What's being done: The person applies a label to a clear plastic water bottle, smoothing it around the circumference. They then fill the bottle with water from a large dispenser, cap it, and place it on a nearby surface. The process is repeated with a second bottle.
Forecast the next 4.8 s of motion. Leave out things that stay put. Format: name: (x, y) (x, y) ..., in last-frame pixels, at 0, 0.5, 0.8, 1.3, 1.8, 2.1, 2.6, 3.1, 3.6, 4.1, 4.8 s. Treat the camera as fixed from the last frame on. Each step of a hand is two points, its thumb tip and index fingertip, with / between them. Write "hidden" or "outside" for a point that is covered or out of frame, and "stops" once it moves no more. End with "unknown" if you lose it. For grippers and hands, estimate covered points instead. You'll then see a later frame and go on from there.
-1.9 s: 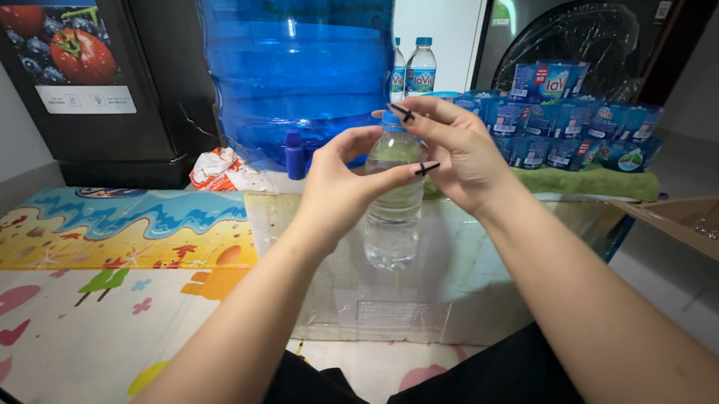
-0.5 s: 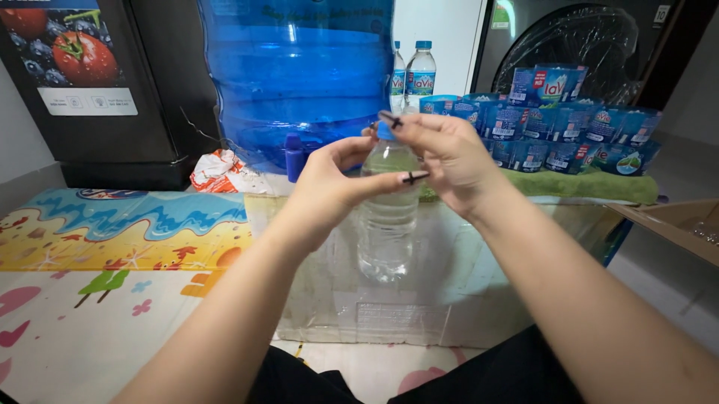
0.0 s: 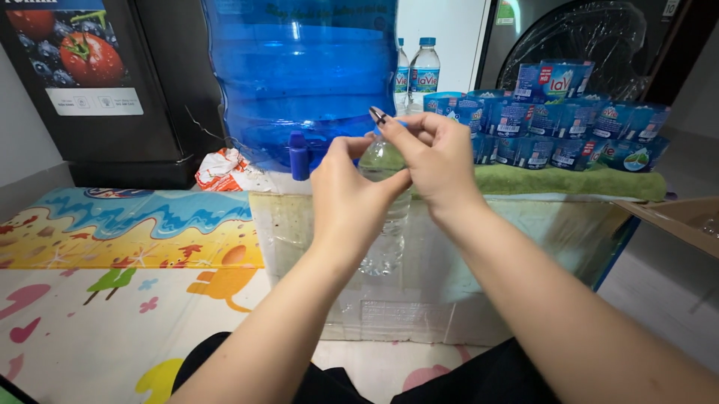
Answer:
clear water bottle with blue cap: (384, 202) (385, 198) (387, 187) (517, 158) (635, 187) (614, 185) (601, 179) (506, 145) (445, 181) (459, 179) (480, 177)
blue LaVie label: (550, 82) (550, 82) (550, 82) (550, 82) (550, 82) (551, 82) (531, 44) (384, 174) (366, 202) (371, 191) (392, 186)
left hand: (415, 172)/(368, 147) (414, 174)/(364, 154) (413, 155)/(367, 135) (597, 95)/(520, 89) (599, 39)/(597, 47) (579, 73)/(572, 64) (570, 15)/(558, 22) (419, 150)/(411, 138) (401, 195)/(381, 128) (380, 168)/(388, 134) (367, 172)/(379, 155)
right hand: (380, 117)/(387, 119) (372, 127)/(380, 122) (409, 142)/(404, 118) (508, 169)/(520, 139) (635, 194)/(636, 166) (615, 192)/(616, 163) (601, 185)/(602, 155) (494, 160)/(469, 109) (456, 198)/(394, 162) (463, 192)/(415, 157) (485, 190)/(444, 154)

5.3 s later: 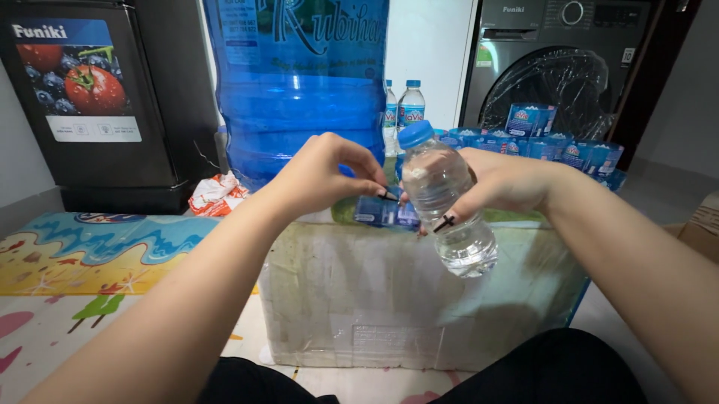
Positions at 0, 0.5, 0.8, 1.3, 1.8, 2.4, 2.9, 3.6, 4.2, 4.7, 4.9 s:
clear water bottle with blue cap: (446, 201) (437, 190) (437, 189) (476, 182) (450, 158) (419, 161) (380, 154) (387, 187) (394, 191) (389, 189) (385, 188)
blue LaVie label: (388, 210) (374, 193) (384, 187) (404, 184) (413, 163) (428, 168) (441, 173) (434, 203) (430, 196) (415, 186) (417, 182)
left hand: (382, 192)/(388, 184) (374, 172)/(373, 168) (374, 167)/(368, 166) (356, 143)/(357, 130) (432, 173)/(429, 199) (422, 199)/(426, 201) (365, 149)/(381, 162) (358, 163)/(368, 178) (375, 178)/(382, 170) (360, 181)/(372, 179) (351, 181)/(363, 180)
right hand: (445, 226)/(407, 201) (424, 202)/(400, 171) (424, 192)/(407, 179) (472, 179)/(452, 166) (441, 134)/(433, 134) (474, 88)/(425, 157) (449, 160)/(452, 146) (424, 152)/(420, 122) (415, 176)/(422, 144) (419, 191)/(424, 155) (421, 180)/(429, 152)

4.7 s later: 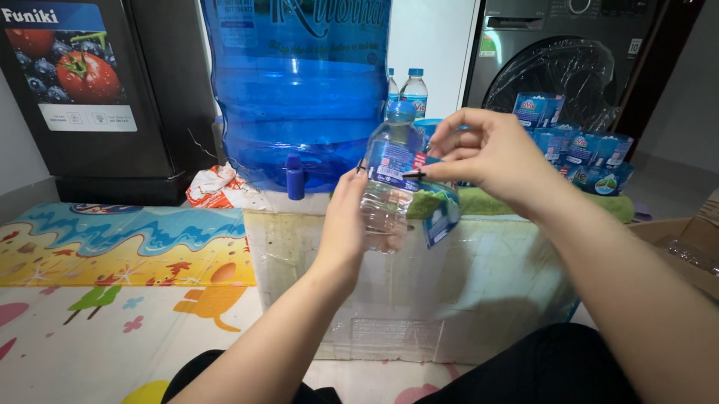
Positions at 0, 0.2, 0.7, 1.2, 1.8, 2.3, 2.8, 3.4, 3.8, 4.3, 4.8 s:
clear water bottle with blue cap: (392, 178) (388, 178) (393, 174) (408, 189) (413, 187) (414, 193) (399, 196) (391, 193) (374, 195) (361, 189) (364, 186)
blue LaVie label: (418, 176) (420, 172) (413, 163) (423, 176) (431, 182) (428, 189) (410, 188) (399, 179) (385, 173) (367, 169) (368, 166)
left hand: (362, 170)/(374, 168) (353, 170)/(365, 169) (363, 165)/(391, 181) (391, 176)/(414, 195) (365, 166)/(397, 182) (435, 225)/(397, 197) (412, 212)/(388, 206) (373, 194)/(402, 204) (333, 196)/(396, 202) (321, 196)/(385, 187) (343, 223)/(386, 179)
right hand: (424, 181)/(430, 144) (426, 170)/(435, 140) (415, 161)/(431, 144) (420, 158)/(407, 148) (427, 157)/(419, 164) (421, 163)/(418, 175) (443, 208)/(435, 196) (436, 181)/(438, 180) (413, 170)/(416, 170) (401, 163)/(403, 165) (394, 159)/(399, 159)

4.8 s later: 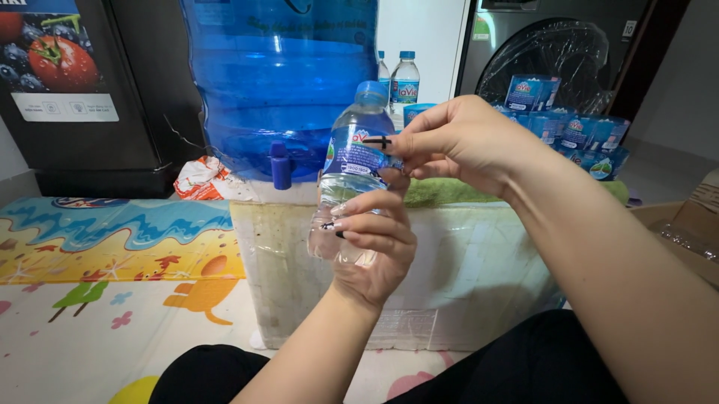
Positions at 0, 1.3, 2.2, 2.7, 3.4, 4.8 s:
clear water bottle with blue cap: (355, 176) (378, 172) (390, 192) (393, 190) (395, 188) (367, 202)
blue LaVie label: (359, 155) (385, 150) (392, 175) (394, 172) (395, 174) (367, 189)
left hand: (333, 216)/(379, 169) (329, 206)/(344, 201) (406, 169)/(407, 152) (415, 179)/(413, 157) (422, 179)/(389, 151) (384, 172)/(373, 151)
right hand: (387, 147)/(392, 147) (403, 139)/(389, 122) (402, 161)/(387, 152) (430, 98)/(398, 141) (381, 136)/(408, 170) (364, 168)/(379, 178)

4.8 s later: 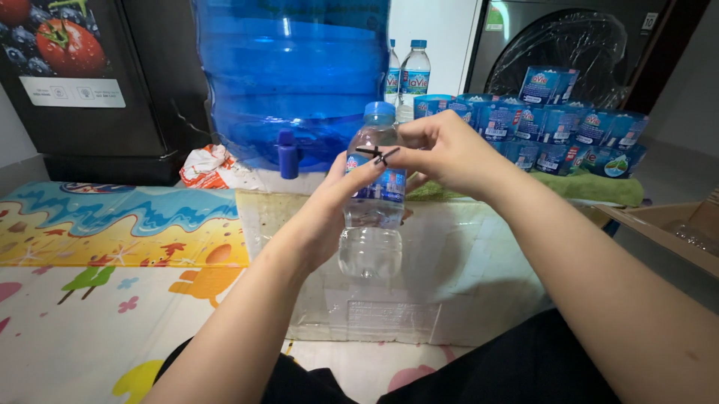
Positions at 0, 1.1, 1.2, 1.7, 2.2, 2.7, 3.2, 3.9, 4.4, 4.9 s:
clear water bottle with blue cap: (374, 193) outside outside (476, 25) (453, 73) (451, 78) stops
blue LaVie label: (375, 180) outside outside (476, 22) (453, 74) (451, 81) stops
left hand: (397, 161)/(384, 140) outside outside (465, 57)/(438, 42) (427, 86)/(424, 89) (424, 88)/(424, 89) (430, 76)/(424, 78) outside outside outside
right hand: (374, 157)/(390, 167) outside outside outside (456, 38)/(460, 39) (452, 47)/(456, 40) (479, 44)/(485, 36) outside outside outside

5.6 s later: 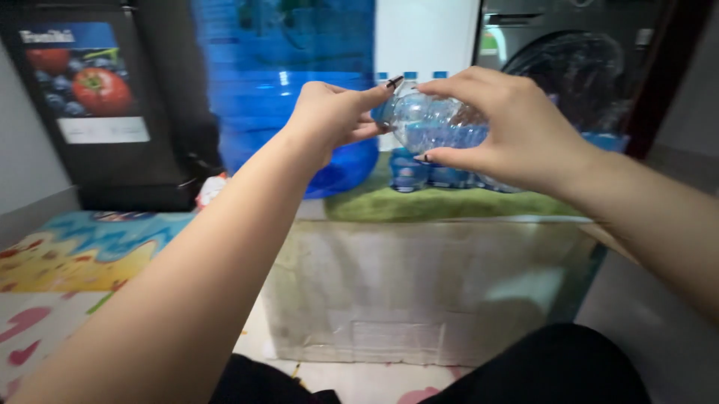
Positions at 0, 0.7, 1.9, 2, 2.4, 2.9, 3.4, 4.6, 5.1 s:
clear unlabeled plastic bottle: (455, 129) (450, 197) (397, 257) (366, 264) (295, 283) (286, 258) (279, 261) (289, 254) (288, 256)
blue bottle cap: (381, 113) (350, 165) (377, 187) stops
left hand: (392, 86)/(383, 105) (364, 168)/(354, 152) (357, 235)/(362, 220) (340, 243)/(340, 225) (311, 261)/(289, 240) (307, 240)/(283, 212) (299, 239)/(269, 205) (306, 241)/(297, 217) (305, 241)/(297, 221)
right hand: (430, 158)/(417, 91) (434, 191)/(450, 144) (394, 248)/(405, 216) (364, 257)/(378, 221) (299, 291)/(312, 240) (297, 200)/(286, 161) (273, 172)/(269, 160) (276, 162)/(264, 161) (275, 163)/(265, 164)

